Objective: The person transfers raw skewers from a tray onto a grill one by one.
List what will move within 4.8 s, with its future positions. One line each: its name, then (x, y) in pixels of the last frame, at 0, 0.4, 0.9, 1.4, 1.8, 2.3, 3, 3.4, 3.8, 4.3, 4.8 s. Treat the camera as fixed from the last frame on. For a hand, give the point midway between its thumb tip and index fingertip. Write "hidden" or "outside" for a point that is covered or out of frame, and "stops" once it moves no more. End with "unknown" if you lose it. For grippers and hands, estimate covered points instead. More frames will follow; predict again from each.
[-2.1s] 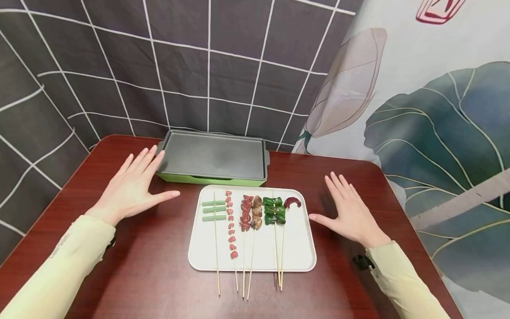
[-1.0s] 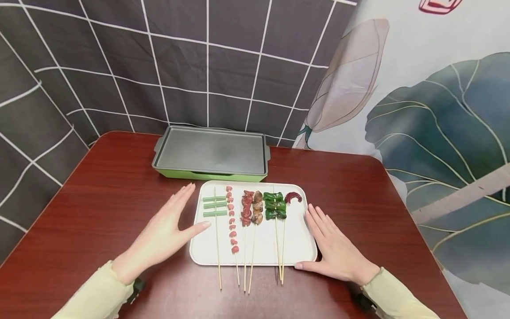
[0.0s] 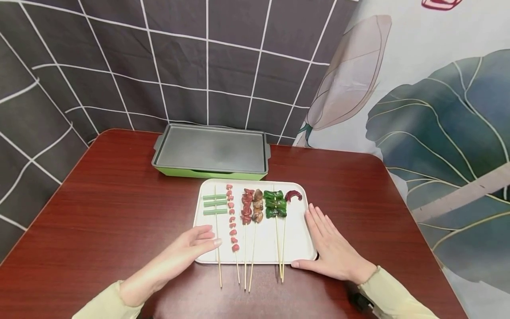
green bean skewer: (216, 212) (216, 212) (218, 212) (216, 212) (216, 210) (220, 204) (192, 155) (178, 133) (178, 135) (175, 143) (175, 142)
left hand: (218, 235) (218, 234) (225, 238) (227, 240) (221, 241) (214, 244) (191, 197) (174, 165) stops

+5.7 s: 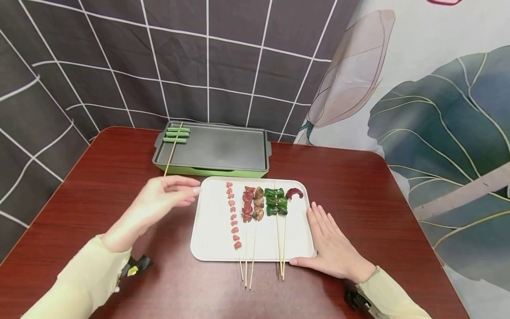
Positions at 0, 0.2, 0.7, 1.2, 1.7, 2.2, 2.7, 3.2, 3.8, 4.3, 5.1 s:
skewer of small pink-red meat pieces: (233, 217) (233, 217) (233, 217) (233, 217) (233, 216) (228, 213) (224, 213) (232, 212) (223, 187) (217, 156) (195, 141)
left hand: (200, 189) (211, 208) (231, 253) (240, 274) (240, 270) (230, 260) (223, 256) (220, 259) (214, 235) (205, 205) (189, 173)

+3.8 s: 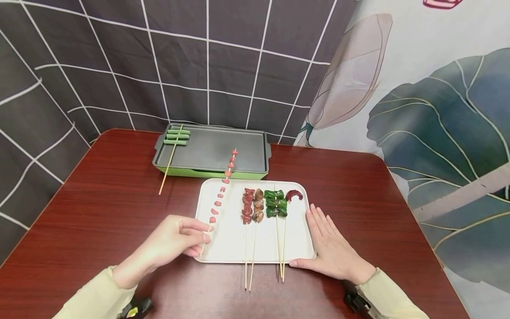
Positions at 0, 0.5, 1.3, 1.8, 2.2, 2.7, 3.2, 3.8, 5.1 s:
skewer of small pink-red meat pieces: (223, 189) (217, 157) (195, 143) (191, 147) stops
left hand: (213, 236) (205, 206) (189, 174) (188, 178) (186, 178) (187, 175) (215, 207) (241, 237) (247, 241)

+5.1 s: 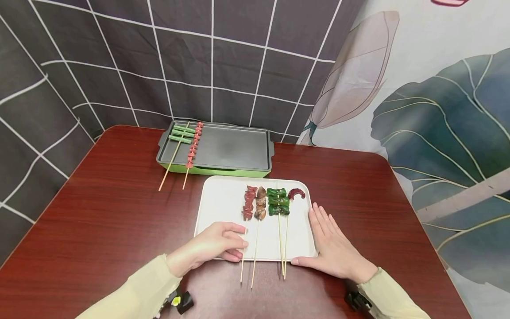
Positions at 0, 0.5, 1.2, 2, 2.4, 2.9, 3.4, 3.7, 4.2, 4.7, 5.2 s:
skewer of dark red meat chunks: (249, 208) (247, 207) (246, 207) (247, 201) (249, 193) (244, 178) (227, 150) (213, 133) (209, 130) (209, 142) (208, 143)
left hand: (249, 239) (246, 239) (243, 243) (242, 239) (240, 234) (234, 220) (221, 193) (210, 173) (207, 160) stops

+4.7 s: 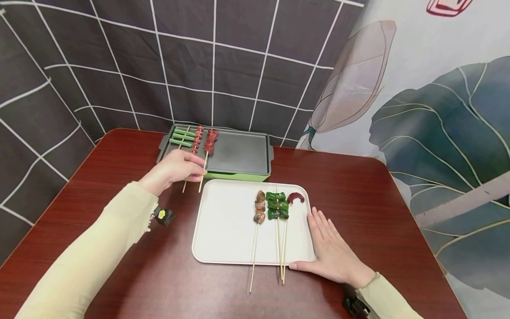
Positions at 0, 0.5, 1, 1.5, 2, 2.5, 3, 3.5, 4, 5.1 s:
left hand: (207, 168) (204, 166) (204, 165) (211, 167) (224, 187) (236, 213) (249, 236) (256, 242) (259, 242) (260, 246)

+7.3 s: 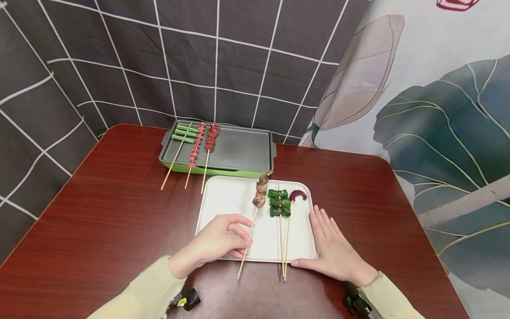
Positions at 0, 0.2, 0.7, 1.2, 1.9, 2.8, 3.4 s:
brown mushroom skewer: (260, 196) (260, 190) (250, 172) (232, 137) (225, 143) stops
left hand: (255, 236) (254, 231) (245, 214) (229, 175) (225, 167) (223, 158) (238, 178)

